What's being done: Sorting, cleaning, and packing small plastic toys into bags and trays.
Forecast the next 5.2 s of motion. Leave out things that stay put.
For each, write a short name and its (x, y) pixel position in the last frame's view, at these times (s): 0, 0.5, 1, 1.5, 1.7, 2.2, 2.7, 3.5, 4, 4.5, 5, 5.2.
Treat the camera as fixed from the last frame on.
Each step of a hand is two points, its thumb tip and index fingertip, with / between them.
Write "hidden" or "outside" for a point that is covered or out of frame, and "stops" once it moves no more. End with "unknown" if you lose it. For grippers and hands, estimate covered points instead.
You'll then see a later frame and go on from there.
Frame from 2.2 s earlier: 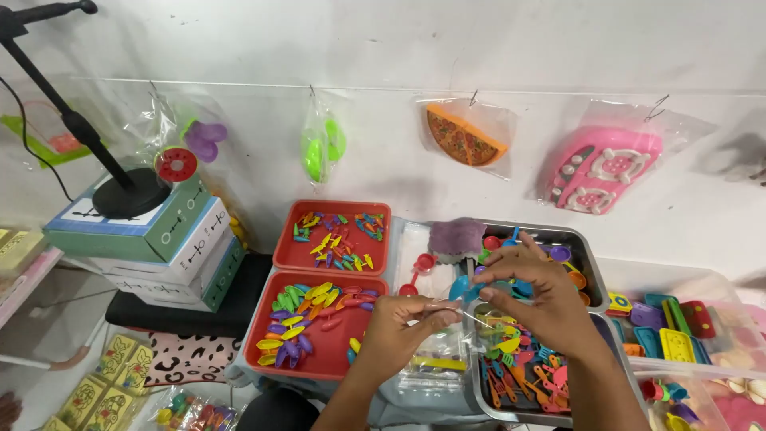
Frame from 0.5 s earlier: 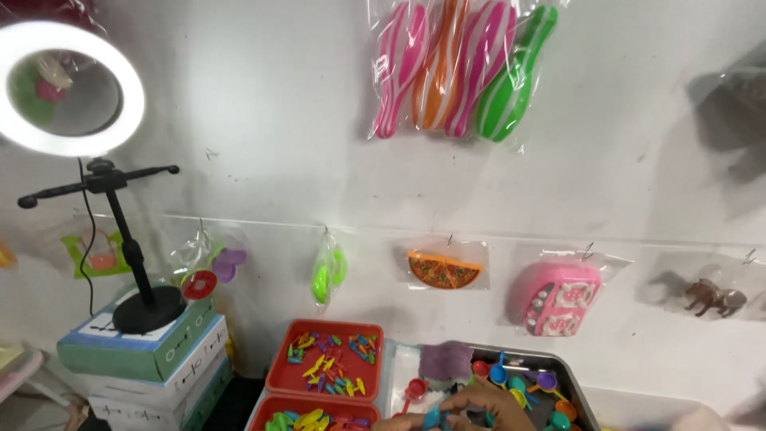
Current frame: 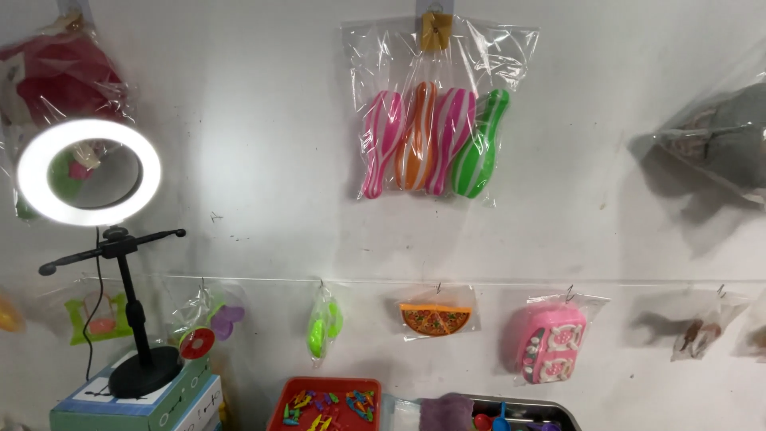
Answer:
right hand: (449, 419)/(446, 406) outside outside outside outside outside outside outside outside/(465, 419) outside outside outside

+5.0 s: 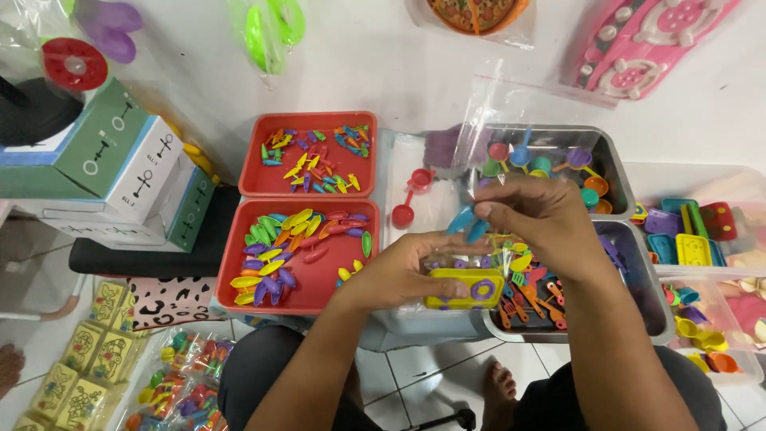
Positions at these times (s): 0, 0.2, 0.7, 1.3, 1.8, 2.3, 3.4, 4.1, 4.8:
clear plastic bag with yellow toy stove: (493, 198) (490, 201) (491, 195) (494, 189) (492, 178) (474, 169) (401, 209) (404, 204) (418, 242)
pair of small blue toy foods: (468, 224) (465, 229) (467, 242) (472, 231) (460, 240) (448, 240) (385, 259) (384, 257) (397, 307)
pair of small green toy foods: hidden hidden hidden hidden hidden hidden (437, 241) (472, 217) (520, 183)
left hand: (464, 292)/(485, 253) (456, 286)/(477, 250) (451, 281)/(456, 207) (455, 275)/(464, 242) (452, 277)/(457, 248) (450, 262)/(451, 239) (404, 192)/(410, 179) (400, 197)/(416, 185) (420, 231)/(438, 222)
right hand: (485, 213)/(479, 199) (474, 221)/(465, 195) (482, 241)/(475, 223) (489, 213)/(479, 196) (467, 231)/(468, 197) (467, 234)/(460, 188) (464, 231)/(444, 209) (457, 252)/(455, 240) (530, 184)/(527, 162)

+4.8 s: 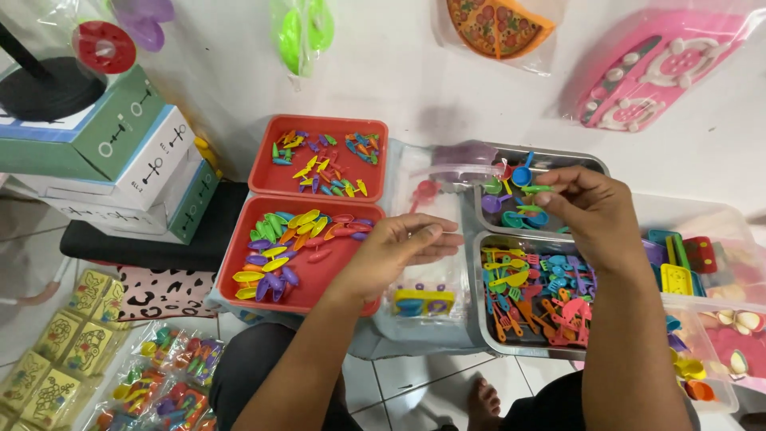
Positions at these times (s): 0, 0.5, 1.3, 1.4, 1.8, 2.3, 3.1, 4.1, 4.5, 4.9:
clear plastic bag with yellow toy stove: (433, 245) (442, 248) (451, 258) (450, 258) (447, 254) (463, 224) (507, 214) (487, 192) (490, 187) (463, 207)
pair of small blue toy foods: (409, 306) (420, 301) (427, 302) (426, 302) (420, 301) (434, 294) (453, 283) (442, 245) (441, 238) (439, 269)
pair of small green toy foods: (534, 198) (530, 209) (502, 222) (501, 222) (488, 230) (499, 206) (488, 263) (472, 246) (472, 249) (465, 268)
left hand: (437, 235)/(453, 229) (449, 233)/(460, 220) (471, 257)/(479, 242) (470, 256)/(478, 239) (461, 246)/(471, 227) (457, 282)/(461, 228) (474, 292)/(479, 265) (459, 264)/(461, 231) (455, 256)/(455, 223) (442, 232)/(439, 189)
right hand: (541, 200)/(540, 179) (532, 219)/(543, 195) (501, 233)/(502, 206) (504, 239)/(501, 207) (517, 221)/(549, 138) (495, 229)/(495, 216) (529, 216)/(522, 185) (499, 224)/(496, 204) (489, 234)/(486, 220) (471, 242)/(459, 236)

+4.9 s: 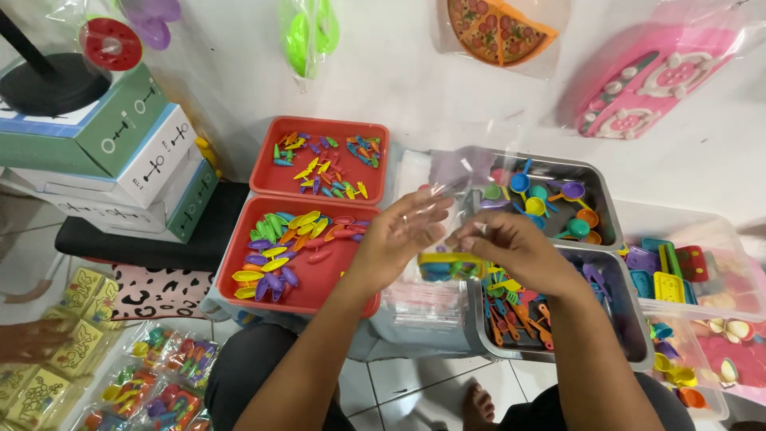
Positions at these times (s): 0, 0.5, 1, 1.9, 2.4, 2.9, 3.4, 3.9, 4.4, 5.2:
clear plastic bag with yellow toy stove: (461, 210) (423, 250) (419, 254) (419, 266) (421, 267) (426, 267) (430, 264) (427, 259) stops
pair of small blue toy foods: (436, 271) (406, 317) (407, 309) (406, 316) (406, 303) (409, 300) (411, 298) (407, 299) (408, 299) hidden
pair of small green toy foods: (462, 269) (432, 315) (429, 305) (428, 313) (429, 302) (431, 298) (434, 298) (430, 302) (432, 299) hidden
red toy pot: hidden hidden hidden hidden (477, 206) (460, 214) (463, 224) (446, 224) (442, 238) (438, 251)
left hand: (440, 234)/(437, 191) (417, 204)/(425, 190) (423, 203)/(426, 189) (429, 218)/(433, 203) (450, 236)/(450, 215) (456, 240)/(453, 216) (461, 243)/(460, 219) (449, 227)/(454, 203) (442, 215)/(454, 205) (446, 226)/(458, 211)
right hand: (468, 244)/(456, 238) (442, 290)/(427, 276) (432, 183)/(442, 171) (448, 215)/(451, 204) (494, 217)/(506, 202) (476, 218)/(475, 210) (476, 223)/(470, 220) (466, 241)/(542, 157) (438, 269)/(437, 241) (439, 280)/(434, 245)

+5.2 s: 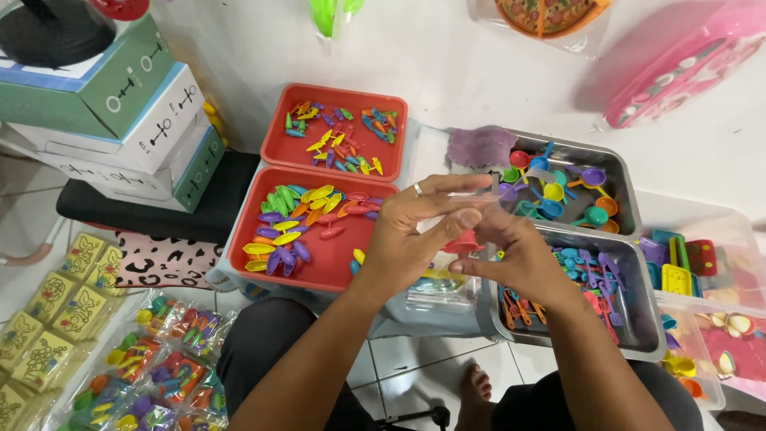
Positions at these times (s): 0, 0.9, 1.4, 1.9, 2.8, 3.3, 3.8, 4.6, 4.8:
clear plastic bag with yellow toy stove: (452, 245) (460, 236) (498, 198) (424, 148) (503, 196) (530, 219) (527, 212) (502, 216) (500, 220)
pair of small blue toy foods: hidden (432, 278) (422, 247) (410, 212) hidden hidden hidden (454, 257) (475, 257)
pair of small green toy foods: hidden (461, 281) (450, 244) (437, 204) hidden hidden hidden (486, 261) hidden
red toy pot: (462, 242) (459, 245) (460, 215) (396, 177) (454, 229) (474, 242) (472, 231) (466, 236) (479, 239)
red toy frying pan: (425, 199) (425, 199) (425, 199) (498, 194) (742, 176) outside (540, 240) (524, 249) (535, 251)
left hand: (481, 217)/(493, 201) (485, 270)/(466, 168) (483, 245)/(479, 212) (430, 198)/(420, 162) (467, 256)/(471, 227) (485, 270)/(487, 245) (489, 258)/(490, 235) (480, 216)/(491, 208) (474, 208)/(484, 204)
right hand: (456, 272)/(453, 234) (469, 260)/(464, 227) (481, 248)/(483, 216) (445, 207)/(448, 197) (762, 168)/outside (714, 198)/(763, 190) (724, 200)/outside (536, 230)/(525, 223) (533, 234)/(529, 223)

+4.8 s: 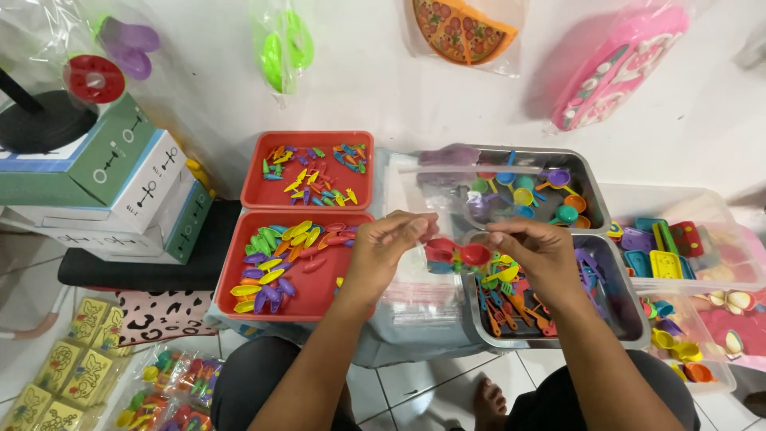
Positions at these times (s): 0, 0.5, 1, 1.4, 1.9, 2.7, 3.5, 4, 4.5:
clear plastic bag with yellow toy stove: (457, 230) (453, 244) (448, 248) (454, 247) (479, 257) (473, 232) (469, 229) (446, 239) (466, 251)
pair of small blue toy foods: (439, 267) (433, 268) (427, 270) (435, 269) (463, 276) (453, 263) (458, 262) (439, 266) hidden
pair of small green toy foods: hidden hidden hidden hidden hidden (483, 262) (481, 259) (460, 262) hidden
red toy pot: (440, 250) (434, 250) (432, 255) (439, 253) (461, 259) (448, 230) (449, 225) (427, 230) hidden
red toy frying pan: (474, 255) (470, 251) (468, 256) (475, 253) (500, 261) (492, 230) (489, 222) (459, 228) hidden
left hand: (426, 223)/(436, 217) (430, 225)/(433, 209) (428, 224)/(417, 201) (434, 228)/(439, 215) (446, 237)/(444, 233) (465, 257)/(462, 240) (464, 257)/(460, 239) (354, 233)/(437, 217) (399, 243)/(462, 228)
right hand: (494, 238)/(488, 228) (497, 235)/(493, 226) (492, 238)/(506, 222) (490, 242)/(492, 231) (497, 247)/(503, 237) (601, 193)/(522, 187) (488, 258)/(488, 232) (464, 258)/(477, 204) (417, 295)/(444, 220)

